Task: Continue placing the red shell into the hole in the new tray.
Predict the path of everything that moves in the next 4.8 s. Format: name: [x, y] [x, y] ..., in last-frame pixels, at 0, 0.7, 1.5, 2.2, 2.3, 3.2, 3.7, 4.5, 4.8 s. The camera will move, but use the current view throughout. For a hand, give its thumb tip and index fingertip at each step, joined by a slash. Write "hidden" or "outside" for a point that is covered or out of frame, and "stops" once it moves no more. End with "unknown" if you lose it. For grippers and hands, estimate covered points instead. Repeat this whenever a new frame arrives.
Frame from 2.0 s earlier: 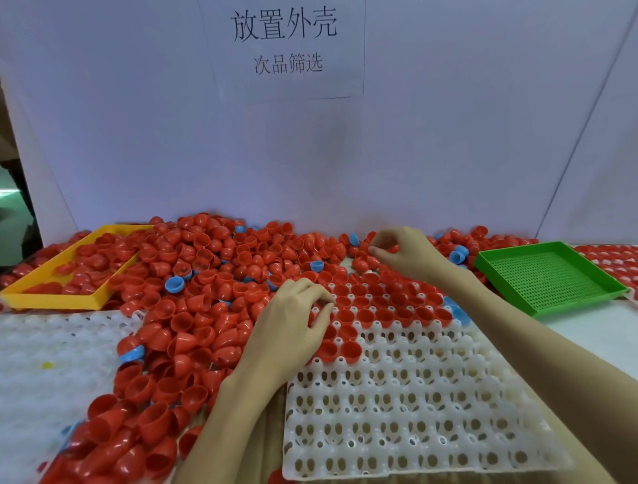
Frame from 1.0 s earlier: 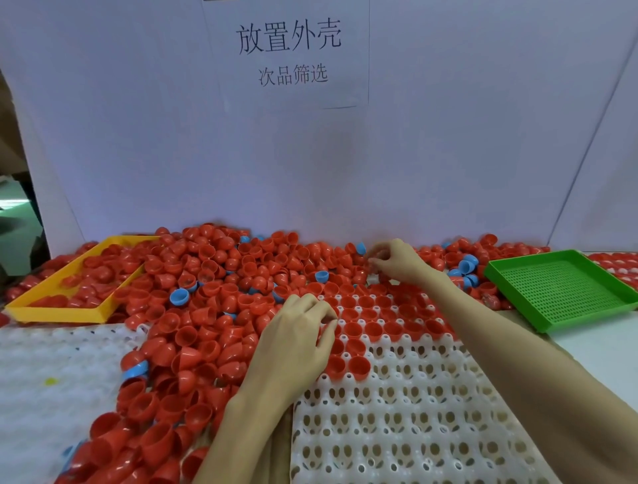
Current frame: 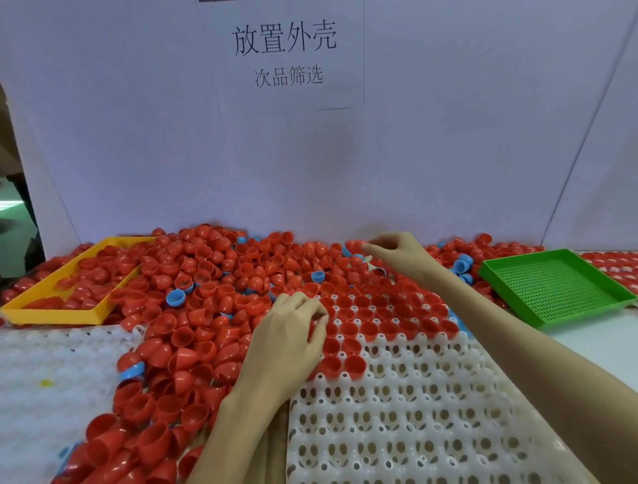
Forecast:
red plastic shell: [354, 247] [367, 335] [353, 343] [353, 344] [341, 340] [380, 366] stops
red plastic shell: [378, 260] [381, 312] [359, 319] [366, 318] [370, 326] [375, 345] stops
red plastic shell: hidden hidden hidden hidden hidden hidden hidden [371, 247] [350, 276]
red plastic shell: hidden hidden hidden hidden hidden hidden hidden [387, 259] [365, 292]
left hand: [324, 313]/[328, 312] [371, 323]/[375, 318] [358, 301]/[371, 315] [357, 308]/[374, 308] [341, 302]/[354, 297] [381, 356]/[374, 352] [373, 342]/[367, 343] [342, 321]/[342, 321] [343, 307]/[336, 276]
right hand: [361, 243]/[362, 249] [380, 320]/[381, 308] [385, 331]/[379, 322] [377, 340]/[376, 342] [379, 340]/[385, 347] [387, 259]/[378, 258] [392, 271]/[374, 255] [385, 257]/[390, 252] [368, 299]/[371, 286]

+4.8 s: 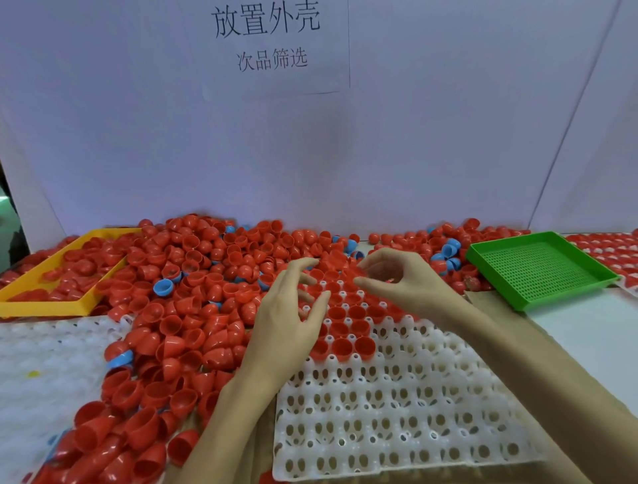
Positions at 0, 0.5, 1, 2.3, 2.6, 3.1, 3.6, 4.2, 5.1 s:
red plastic shell: [337, 261] [338, 293] [357, 302] [388, 347] stops
red plastic shell: [352, 276] [356, 313] [373, 305] [381, 325] stops
blue plastic shell: [350, 247] [350, 247] [350, 247] [350, 247] [350, 247] [352, 244] [360, 241] [341, 294] [408, 334]
blue plastic shell: hidden [364, 253] [364, 253] [364, 253] [366, 252] [370, 250] [373, 248] [366, 293] [409, 311]
left hand: [328, 291]/[322, 261] [344, 297]/[345, 276] [366, 308]/[366, 290] [386, 349]/[392, 339] [369, 329]/[372, 327] [366, 326]/[365, 328] [347, 310]/[353, 304] [351, 301]/[346, 282] [364, 313]/[372, 312]
right hand: [354, 283]/[357, 271] [360, 325]/[357, 307] [379, 298]/[373, 306] [386, 291]/[375, 289] [357, 241]/[350, 231] [356, 249]/[349, 243] [368, 247]/[370, 234] [369, 300]/[359, 278] [405, 304]/[397, 304]

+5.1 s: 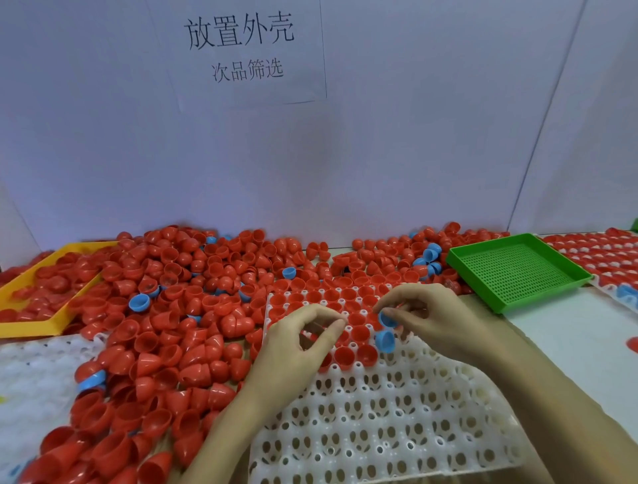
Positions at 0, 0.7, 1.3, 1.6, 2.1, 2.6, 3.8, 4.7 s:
blue plastic shell: [387, 318] [381, 334] stops
red plastic shell: hidden hidden [282, 248] [292, 250] [297, 298] [303, 296] [333, 317] [407, 340]
red plastic shell: hidden hidden hidden [296, 236] [313, 283] [284, 274] [327, 299] [398, 319]
left hand: [341, 323]/[348, 322] [321, 316]/[327, 319] [321, 312]/[325, 316] [315, 312]/[321, 316] [320, 299]/[311, 275] [265, 284]/[276, 280] [319, 305]/[323, 291] [392, 384]/[394, 340]
right hand: [384, 311]/[375, 312] [323, 266]/[311, 260] [290, 255]/[277, 239] [290, 244]/[293, 233] [317, 281]/[313, 278] [287, 273]/[284, 264] [340, 312]/[338, 301] [395, 354]/[406, 344]

